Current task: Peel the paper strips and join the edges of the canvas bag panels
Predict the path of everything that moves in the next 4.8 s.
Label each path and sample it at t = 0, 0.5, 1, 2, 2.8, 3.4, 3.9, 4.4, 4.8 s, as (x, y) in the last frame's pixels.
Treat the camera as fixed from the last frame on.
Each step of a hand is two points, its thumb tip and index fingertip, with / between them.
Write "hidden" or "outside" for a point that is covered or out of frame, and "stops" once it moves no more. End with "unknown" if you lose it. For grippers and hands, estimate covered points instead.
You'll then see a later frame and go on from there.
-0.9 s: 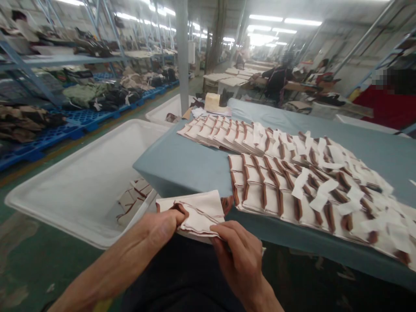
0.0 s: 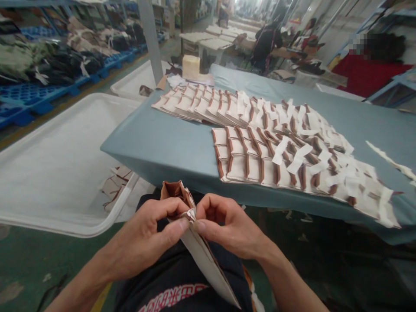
cream canvas bag with brown lining: (198, 243) (199, 242) (195, 233) (174, 236) (172, 244) (171, 247) (174, 249) (153, 261) (157, 274)
left hand: (186, 218)/(188, 234) (193, 219)/(192, 232) (187, 212)/(190, 224) (168, 213)/(171, 227) (169, 223)/(167, 237) (169, 225)/(167, 238) (167, 226)/(172, 240) (151, 249)/(154, 254) (147, 245)/(146, 262)
right hand: (183, 228)/(201, 223) (186, 232)/(202, 224) (194, 210)/(195, 213) (176, 215)/(179, 220) (175, 223)/(180, 228) (168, 222)/(176, 222) (168, 225)/(174, 216) (152, 235)/(166, 240) (158, 237)/(159, 242)

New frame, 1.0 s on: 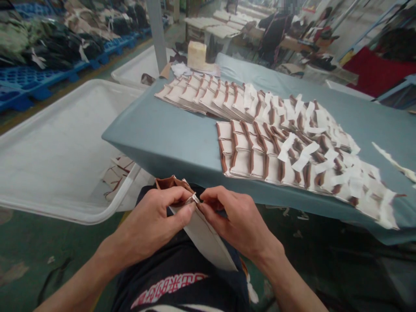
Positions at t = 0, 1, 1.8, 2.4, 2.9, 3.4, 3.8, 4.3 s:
cream canvas bag with brown lining: (198, 225) (177, 228) (175, 235) (175, 238) (178, 240) (156, 251) (160, 263) (169, 254)
left hand: (191, 204)/(194, 216) (172, 204)/(174, 219) (173, 214)/(170, 228) (173, 216)/(171, 229) (170, 218)/(175, 231) (154, 239)/(157, 244) (151, 235)/(149, 251) (159, 235)/(154, 256)
right hand: (198, 202)/(199, 206) (179, 206)/(183, 212) (179, 215)/(183, 219) (171, 213)/(179, 214) (172, 216)/(178, 208) (156, 226)/(169, 231) (161, 228)/(162, 233) (155, 239)/(168, 232)

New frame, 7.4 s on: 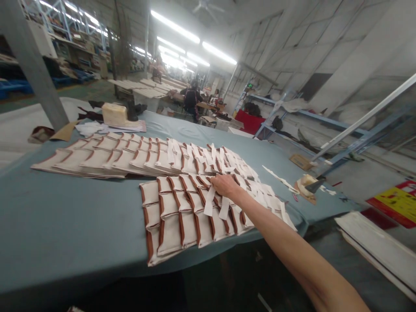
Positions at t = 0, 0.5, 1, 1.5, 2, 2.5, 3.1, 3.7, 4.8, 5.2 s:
white paper strip: (210, 199) (208, 200) (168, 257) hidden hidden hidden hidden hidden hidden hidden
right hand: (212, 190)/(212, 183) (208, 184)/(209, 177) (184, 206)/(186, 209) outside outside outside unknown

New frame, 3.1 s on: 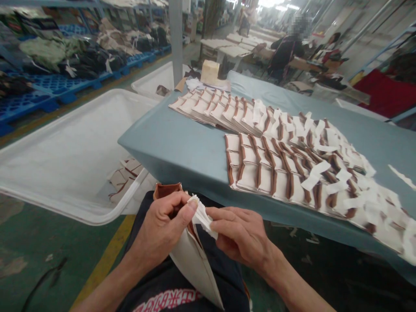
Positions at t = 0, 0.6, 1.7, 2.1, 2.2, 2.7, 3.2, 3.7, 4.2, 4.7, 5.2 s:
cream canvas bag with brown lining: (190, 251) (190, 250) (165, 237) (159, 240) (159, 248) (160, 249) (160, 251) (145, 247) (164, 228) (164, 219) (170, 226)
white paper strip: (202, 217) (196, 223) (182, 205) (179, 210) (182, 206) (178, 206) (173, 206) (166, 236) (168, 216) (178, 214) (178, 217)
left hand: (198, 201)/(193, 219) (195, 200)/(187, 217) (147, 184)/(143, 188) (148, 183)/(142, 190) (150, 188)/(144, 196) unknown
right hand: (215, 230)/(208, 234) (196, 212)/(199, 225) (221, 225)/(227, 243) (220, 234)/(220, 247) (224, 231)/(224, 240) (184, 212)/(183, 193) (170, 200)/(182, 217) (157, 224)/(167, 238) (167, 214)/(175, 229) (181, 213)/(188, 225) (185, 217)/(190, 228)

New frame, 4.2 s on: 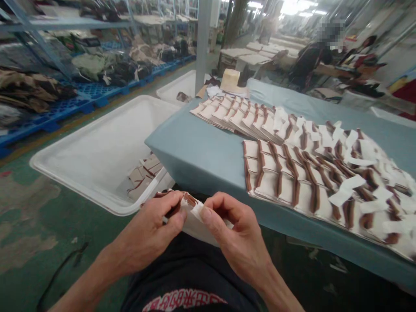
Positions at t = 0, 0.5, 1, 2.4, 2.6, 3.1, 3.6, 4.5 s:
cream canvas bag with brown lining: (192, 221) (190, 213) (195, 221) (208, 239) (209, 242) (201, 229) (201, 228) (219, 242)
white paper strip: (198, 211) (204, 210) (204, 214) (204, 222) (206, 222) (205, 217) (212, 248) (212, 260)
left hand: (186, 209)/(188, 218) (194, 214)/(199, 225) (197, 220)/(203, 230) (201, 223)/(194, 245) (201, 218)/(195, 240) (197, 209)/(195, 226) (191, 201)/(183, 219) (206, 228)/(200, 247)
right hand: (199, 208)/(204, 223) (207, 210)/(212, 222) (210, 214)/(214, 226) (203, 218)/(215, 235) (211, 218)/(218, 234) (209, 226)/(214, 239) (238, 307)/(236, 301) (206, 237)/(231, 242)

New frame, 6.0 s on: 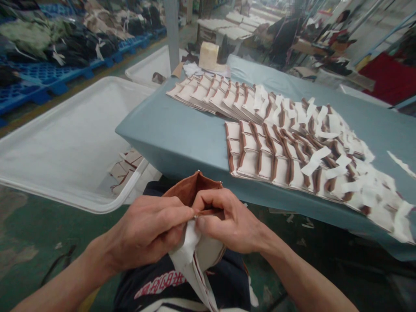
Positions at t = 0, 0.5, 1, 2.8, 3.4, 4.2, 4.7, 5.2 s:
cream canvas bag with brown lining: (197, 234) (196, 234) (195, 237) (177, 231) (192, 250) (177, 261) (172, 260) (183, 247)
white paper strip: (188, 243) (187, 247) (193, 260) hidden hidden hidden hidden hidden
left hand: (179, 219)/(194, 226) (176, 221)/(190, 218) (188, 229)/(168, 248) unknown
right hand: (199, 228)/(200, 226) (202, 226)/(203, 232) (195, 230)/(203, 242) (202, 213)/(216, 208) (204, 237)/(219, 221) (175, 230)/(196, 226) (179, 223)/(194, 229) (185, 229)/(194, 228)

